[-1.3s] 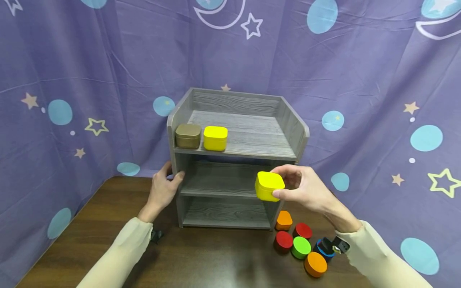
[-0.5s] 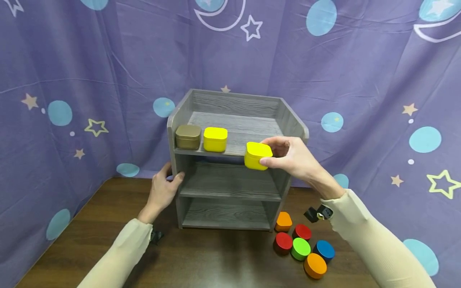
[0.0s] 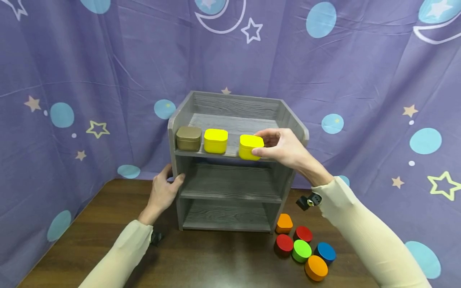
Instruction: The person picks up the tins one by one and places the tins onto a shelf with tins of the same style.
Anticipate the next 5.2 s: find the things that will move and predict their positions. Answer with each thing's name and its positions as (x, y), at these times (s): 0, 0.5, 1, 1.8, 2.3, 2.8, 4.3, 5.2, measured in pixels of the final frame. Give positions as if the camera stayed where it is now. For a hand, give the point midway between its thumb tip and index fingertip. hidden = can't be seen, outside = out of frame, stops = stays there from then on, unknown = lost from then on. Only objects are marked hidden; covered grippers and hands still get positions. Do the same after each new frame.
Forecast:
right hand: (247, 146) (242, 144) (241, 142) (246, 137) (259, 143) (271, 160) (295, 215) (289, 221)

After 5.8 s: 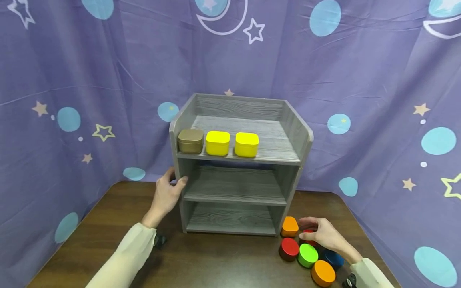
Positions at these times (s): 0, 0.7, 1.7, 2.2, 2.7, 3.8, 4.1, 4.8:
right hand: (294, 230) (304, 234) (319, 245) (322, 254) (319, 264) (299, 253) (294, 248) (281, 246)

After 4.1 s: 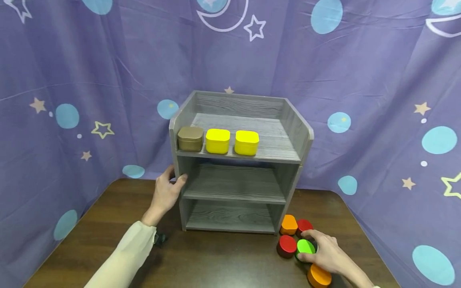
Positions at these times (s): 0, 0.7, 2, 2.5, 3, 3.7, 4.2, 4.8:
orange square tin: (289, 225) (289, 225) (289, 225) (289, 225) (289, 225) (288, 226) (292, 220) (297, 215)
right hand: (293, 247) (280, 245) (294, 227) (293, 227) (290, 228) (283, 228) (288, 222) (292, 216)

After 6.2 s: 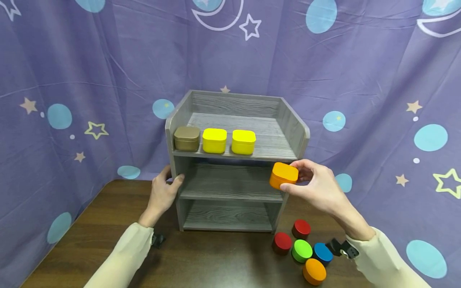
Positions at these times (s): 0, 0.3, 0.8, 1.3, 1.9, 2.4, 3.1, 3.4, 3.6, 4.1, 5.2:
orange square tin: (284, 176) (283, 166) (280, 153) (274, 145) stops
right hand: (280, 178) (279, 167) (276, 153) (271, 145) (271, 145) (271, 148) (282, 166) (292, 188) (300, 201) (308, 227) (305, 244)

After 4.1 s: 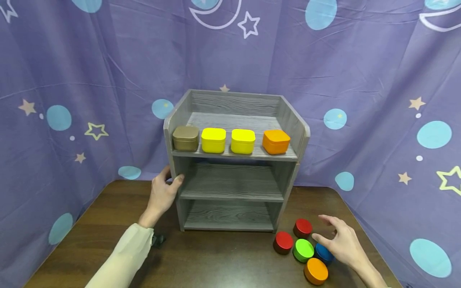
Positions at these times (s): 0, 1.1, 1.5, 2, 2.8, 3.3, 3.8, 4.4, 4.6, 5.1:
blue round tin: (323, 254) (323, 254) (325, 251) (323, 248) (315, 237) (293, 229) (257, 210) (224, 190) (214, 187) (201, 185)
right hand: (310, 226) (307, 244) (309, 247) (313, 248) (305, 238) (284, 229) (248, 210) (216, 190) (207, 187) (193, 187)

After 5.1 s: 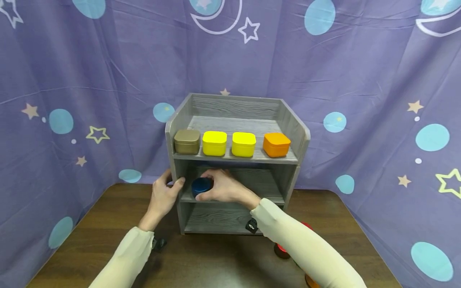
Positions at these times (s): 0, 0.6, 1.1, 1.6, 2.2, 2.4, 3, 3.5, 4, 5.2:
right hand: (194, 190) (190, 186) (189, 186) (202, 187) (234, 198) (244, 200) (271, 217) (296, 224) (310, 231) (300, 231)

